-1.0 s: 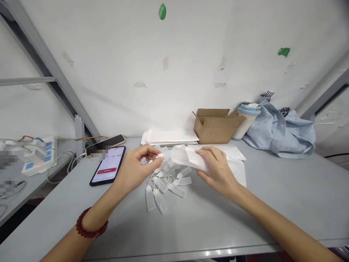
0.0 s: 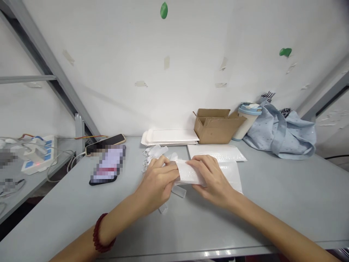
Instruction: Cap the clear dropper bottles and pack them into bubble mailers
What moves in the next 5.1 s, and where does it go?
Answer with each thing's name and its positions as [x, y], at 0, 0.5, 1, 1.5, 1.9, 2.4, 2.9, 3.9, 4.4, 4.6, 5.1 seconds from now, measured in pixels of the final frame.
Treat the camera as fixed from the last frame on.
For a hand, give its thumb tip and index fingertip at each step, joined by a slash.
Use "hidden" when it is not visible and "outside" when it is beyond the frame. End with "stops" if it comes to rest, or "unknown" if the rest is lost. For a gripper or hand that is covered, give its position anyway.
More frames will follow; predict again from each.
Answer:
white bubble mailer: [208, 174] [201, 173] [200, 180] [200, 180] [199, 172] [206, 173] [209, 176] [206, 176] [216, 144] [220, 148] [218, 150]
left hand: [171, 174]/[179, 184] [176, 172]/[177, 162] [180, 184]/[180, 180] [176, 172]/[172, 174] [174, 161]/[172, 172] [174, 161]/[179, 163] [173, 175]/[182, 171] [181, 182]/[187, 182] [199, 150]/[197, 149] [207, 145]/[207, 146] [190, 147]/[187, 146]
right hand: [198, 179]/[188, 165] [198, 181]/[189, 163] [197, 189]/[185, 167] [193, 187]/[183, 167] [200, 176]/[182, 165] [203, 177]/[182, 168] [192, 176]/[186, 171] [202, 176]/[190, 179] [197, 159]/[198, 145] [210, 155]/[203, 143] [213, 155]/[205, 147]

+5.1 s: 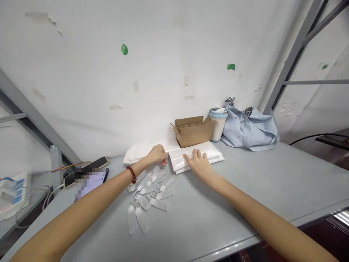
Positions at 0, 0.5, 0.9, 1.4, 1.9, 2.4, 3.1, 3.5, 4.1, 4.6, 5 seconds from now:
white bubble mailer: [147, 151] [151, 149] [154, 148] [153, 150] [170, 163] [171, 169] [169, 189] [167, 189] [167, 171] [172, 174] [171, 178]
clear dropper bottle: [159, 205] [159, 205] [159, 205] [159, 205] [159, 205] [159, 205] hidden hidden [160, 205] [142, 179] [135, 166]
right hand: [194, 160]/[187, 154] [197, 162]/[189, 154] [198, 162]/[186, 153] [183, 163]/[182, 147] [186, 163]/[179, 154] [185, 178]/[171, 159] [175, 202]/[160, 173] [174, 199]/[158, 182] [179, 171]/[172, 158] [177, 176]/[170, 163] [177, 179]/[169, 166]

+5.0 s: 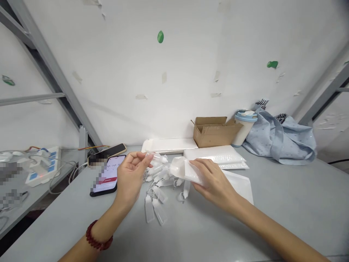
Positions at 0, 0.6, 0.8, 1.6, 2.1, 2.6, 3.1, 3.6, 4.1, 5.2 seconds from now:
white bubble mailer: [214, 178] [215, 178] [215, 175] [215, 173] [209, 181] [213, 172] [212, 176] [212, 178] [211, 185] [215, 189]
clear dropper bottle: [158, 158] [175, 166] [169, 169] [170, 166] [173, 173] hidden hidden hidden hidden hidden
clear dropper bottle: [160, 194] [160, 194] [160, 194] [160, 194] [160, 194] [162, 197] [154, 159] [161, 163] [173, 173] hidden
left hand: [153, 155]/[146, 158] [169, 165]/[173, 168] [166, 167]/[170, 168] [163, 170]/[162, 167] [171, 175]/[174, 173] [159, 199]/[167, 197] [156, 162]/[154, 161] [160, 160]/[157, 164] [175, 177]/[177, 176] [187, 202]/[185, 203]
right hand: [197, 179]/[190, 163] [198, 179]/[190, 163] [199, 175]/[194, 160] [198, 176]/[192, 161] [196, 185]/[187, 170] [197, 175]/[194, 161] [196, 178]/[190, 164] [196, 181]/[189, 166] [195, 188]/[185, 173] [193, 191]/[184, 178]

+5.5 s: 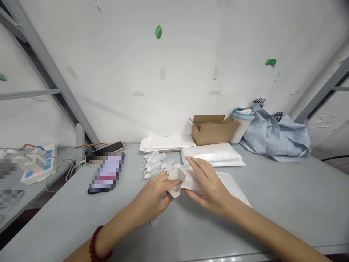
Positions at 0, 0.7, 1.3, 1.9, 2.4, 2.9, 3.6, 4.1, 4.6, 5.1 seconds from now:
white bubble mailer: [210, 185] [207, 183] [212, 181] [211, 182] [206, 184] [209, 190] [219, 141] [214, 151] [218, 150] [219, 149]
left hand: [176, 190]/[182, 190] [174, 183]/[180, 172] [179, 190]/[186, 177] [176, 187]/[187, 178] [174, 186]/[184, 184] [178, 199]/[185, 191] [197, 141]/[196, 150] [191, 151]/[187, 155] [198, 149]/[198, 152] [175, 147]/[173, 143]
right hand: [187, 187]/[186, 160] [196, 187]/[180, 174] [198, 185]/[182, 180] [200, 189]/[182, 184] [196, 190]/[181, 182] [190, 186]/[184, 185] [203, 154]/[203, 140] [207, 155]/[199, 146] [198, 166]/[199, 148] [197, 168]/[200, 145]

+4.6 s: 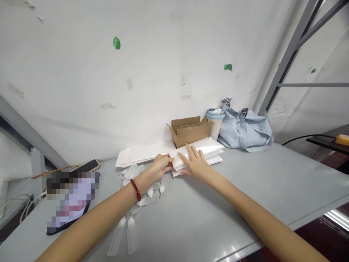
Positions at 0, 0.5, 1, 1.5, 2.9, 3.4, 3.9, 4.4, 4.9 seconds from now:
white bubble mailer: [145, 153] [145, 153] [146, 152] [147, 138] [169, 197] [165, 200] [166, 201] [170, 192] [176, 190]
clear dropper bottle: [131, 236] [131, 236] [131, 236] [131, 236] [131, 236] [131, 236] [131, 236] [130, 238] [140, 231]
left hand: [178, 154]/[178, 157] [155, 156]/[152, 152] [150, 157]/[153, 155] [133, 144]/[137, 146] [134, 177]/[134, 168] [147, 201]/[151, 199] [151, 196]/[138, 204] [127, 220]/[129, 226] [127, 235]/[146, 230]
right hand: [180, 172]/[180, 152] [179, 174]/[179, 150] [178, 175]/[178, 154] [176, 171]/[180, 150] [173, 205]/[159, 182] [167, 218]/[155, 184] [172, 210]/[153, 193] [173, 195]/[159, 180] [174, 193]/[161, 178]

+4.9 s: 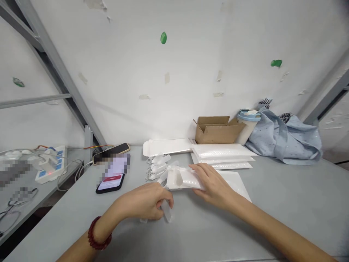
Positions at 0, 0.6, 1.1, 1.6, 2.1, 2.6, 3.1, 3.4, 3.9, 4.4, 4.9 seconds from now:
clear dropper bottle: [167, 211] [162, 170] [166, 175] [172, 179] hidden hidden hidden hidden hidden hidden hidden
clear dropper bottle: [143, 220] [143, 220] [143, 220] [143, 220] [143, 220] [147, 212] [161, 171] [170, 177] hidden hidden hidden
left hand: [156, 210]/[172, 211] [166, 174]/[167, 170] [172, 178]/[172, 175] [174, 181]/[178, 185] [161, 188]/[156, 191] [155, 207]/[162, 198] [164, 176]/[161, 175] [169, 181]/[170, 184] [175, 183]/[178, 189] [174, 189]/[178, 197] [173, 196]/[169, 201]
right hand: [198, 186]/[188, 169] [197, 185]/[189, 168] [198, 184]/[191, 167] [198, 187]/[188, 170] [197, 185]/[189, 169] [198, 187]/[189, 169] [198, 187]/[188, 169] [197, 188]/[187, 171] [197, 189]/[187, 172] [196, 191]/[185, 174] [196, 193]/[184, 177]

